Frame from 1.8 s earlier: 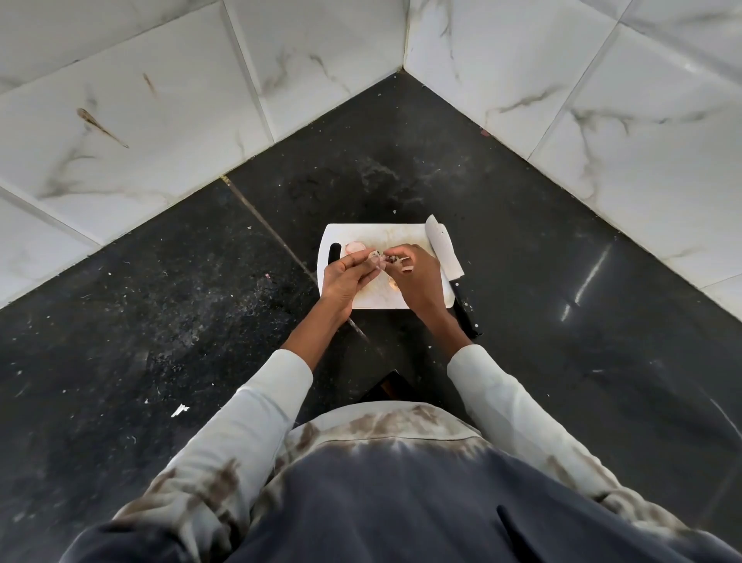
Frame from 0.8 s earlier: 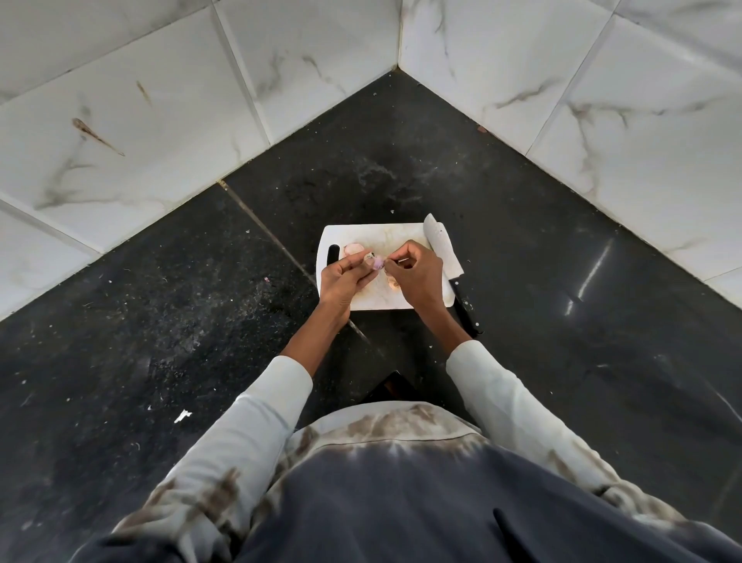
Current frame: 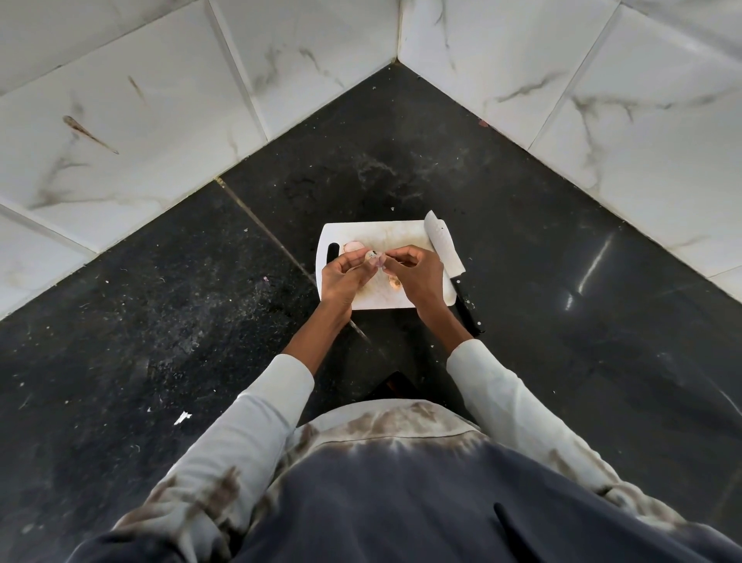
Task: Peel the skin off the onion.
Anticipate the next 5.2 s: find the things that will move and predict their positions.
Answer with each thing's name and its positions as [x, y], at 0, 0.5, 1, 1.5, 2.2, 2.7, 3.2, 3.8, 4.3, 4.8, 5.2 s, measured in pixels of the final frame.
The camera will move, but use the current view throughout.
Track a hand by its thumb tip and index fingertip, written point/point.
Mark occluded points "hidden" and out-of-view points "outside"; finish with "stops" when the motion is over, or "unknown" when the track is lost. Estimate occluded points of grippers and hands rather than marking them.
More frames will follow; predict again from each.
left hand: [383, 257]/[369, 255] [383, 258]/[374, 252] [376, 261]/[375, 257] [373, 265]/[375, 257] [383, 269]/[377, 257] [383, 255]/[374, 249] [371, 253]/[371, 248] [353, 250]/[363, 250] [368, 248]/[377, 250] stops
right hand: [383, 255]/[389, 254] [385, 256]/[394, 263] [386, 254]/[400, 263] [380, 257]/[390, 259] [380, 261]/[388, 264] [389, 263]/[392, 265] [386, 259]/[388, 261] [401, 258]/[402, 260] [392, 257]/[397, 251] [388, 249]/[388, 249] [385, 246]/[389, 253]

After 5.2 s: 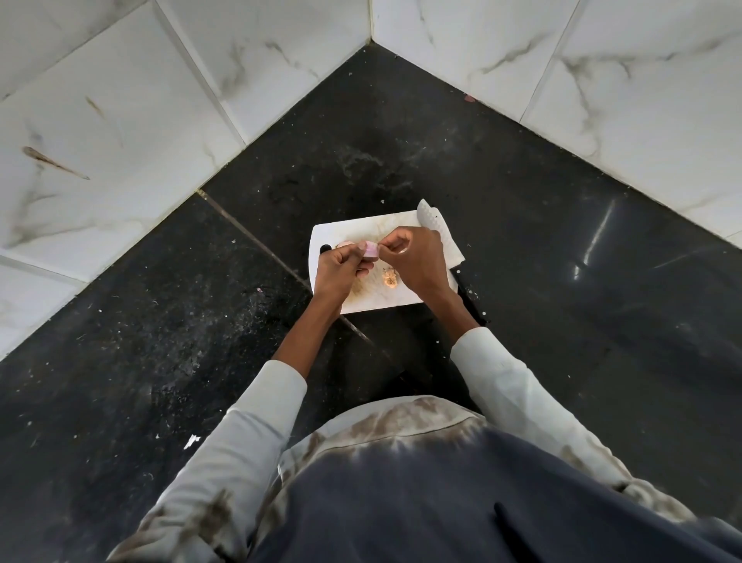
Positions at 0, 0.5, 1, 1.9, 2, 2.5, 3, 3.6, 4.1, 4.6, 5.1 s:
small pink onion half: [370, 250] [364, 248] [368, 250] [374, 251] [374, 250] [364, 249] [361, 252] [364, 254] [323, 231] [331, 237] [331, 235]
left hand: [363, 246]/[371, 252] [352, 249]/[370, 251] [364, 253]/[367, 246] [367, 251]/[371, 250] [365, 251]/[370, 250] [349, 252]/[369, 252] [349, 251]/[369, 246] [351, 254]/[369, 250] [324, 238]/[319, 224] [331, 240]/[328, 229] [361, 252]/[334, 247]
right hand: [377, 244]/[382, 250] [393, 243]/[393, 245] [406, 253]/[396, 250] [388, 245]/[388, 244] [389, 245]/[389, 246] [397, 246]/[397, 247] [391, 246]/[386, 241] [379, 243]/[382, 246] [397, 246]/[389, 247] [391, 252]/[385, 254] [388, 249]/[383, 248]

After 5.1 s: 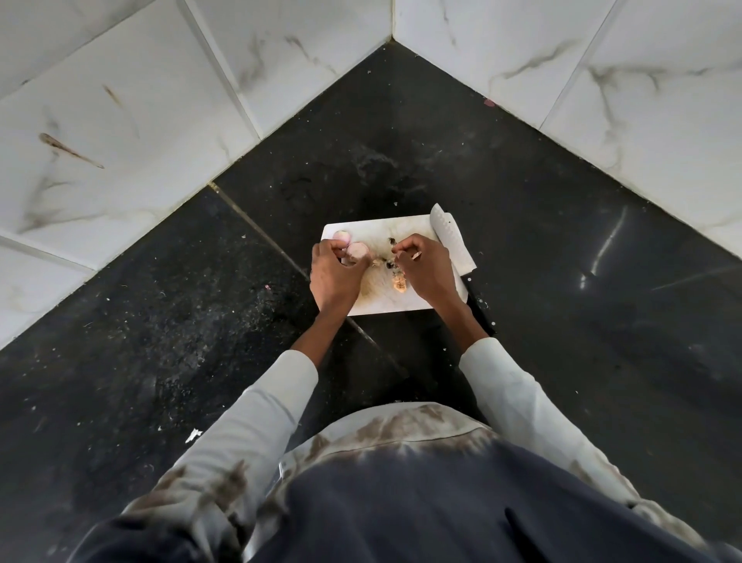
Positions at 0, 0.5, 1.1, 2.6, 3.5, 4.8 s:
small pink onion half: [358, 251] [367, 248] [377, 241] [394, 243] [395, 245] [358, 252]
left hand: [372, 255]/[344, 248] [377, 256]/[349, 241] [376, 250]/[368, 240] [389, 246]/[373, 239] [384, 247]/[384, 248] [346, 249]/[362, 249]
right hand: [400, 253]/[394, 252] [401, 250]/[397, 247] [382, 253]/[387, 238] [392, 240]/[397, 236] [395, 241]/[409, 242] [408, 251]/[410, 246]

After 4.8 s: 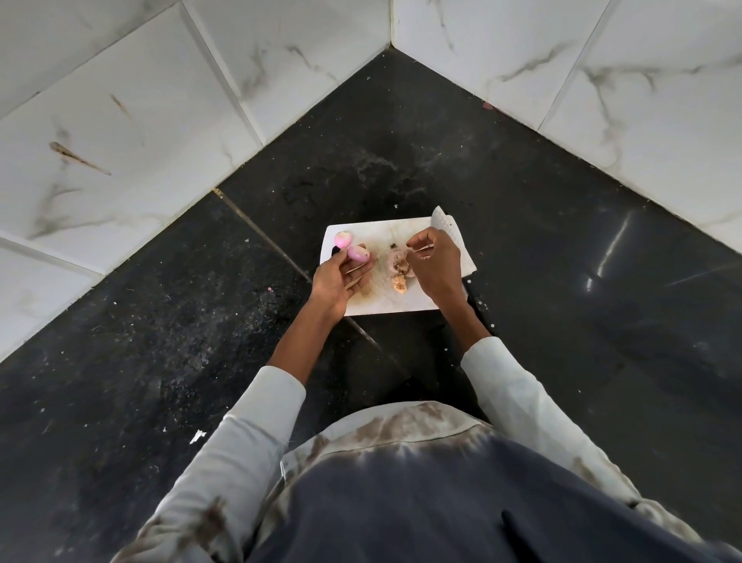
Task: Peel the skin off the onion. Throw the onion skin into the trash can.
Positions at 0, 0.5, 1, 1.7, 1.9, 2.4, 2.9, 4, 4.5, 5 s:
small pink onion half: [358, 253] [338, 258] [347, 258] [352, 259] stops
bunch of onion skins: [399, 270] [399, 270] [369, 247] [404, 265] [406, 267] [405, 259] [410, 264] [420, 382] [406, 484] [407, 465]
left hand: [347, 251]/[362, 251] [346, 265]/[333, 243] [356, 263]/[343, 239] [374, 261]/[373, 243] [394, 260]/[387, 242] [398, 262]/[390, 244] [407, 261]/[408, 268] [397, 375]/[404, 367] [395, 485]/[399, 471] [401, 466]/[405, 465]
right hand: [408, 252]/[410, 247] [405, 255]/[401, 251] [379, 263]/[375, 248] [414, 273]/[407, 256] [422, 273]/[432, 235] [401, 285]/[417, 254] [407, 282]/[416, 267] [408, 401]/[413, 376] [403, 499]/[402, 472] [404, 475]/[406, 465]

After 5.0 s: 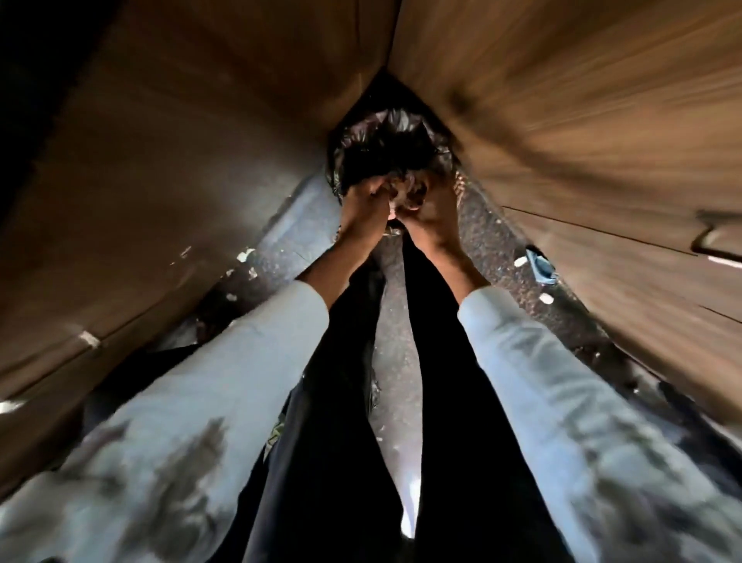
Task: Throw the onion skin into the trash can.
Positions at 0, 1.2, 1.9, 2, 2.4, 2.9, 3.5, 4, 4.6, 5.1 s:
bunch of onion skins: [406, 189] hidden hidden hidden hidden hidden [387, 168] [387, 168] [387, 168] hidden

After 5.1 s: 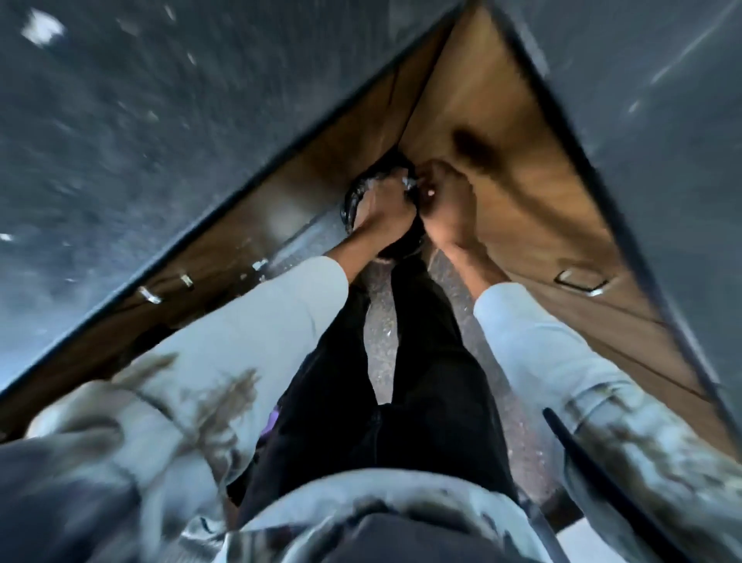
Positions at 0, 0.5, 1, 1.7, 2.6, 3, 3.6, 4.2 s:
left hand: [410, 194]/[408, 185] outside outside outside outside outside outside outside
right hand: [423, 185]/[419, 178] outside outside outside outside outside outside outside

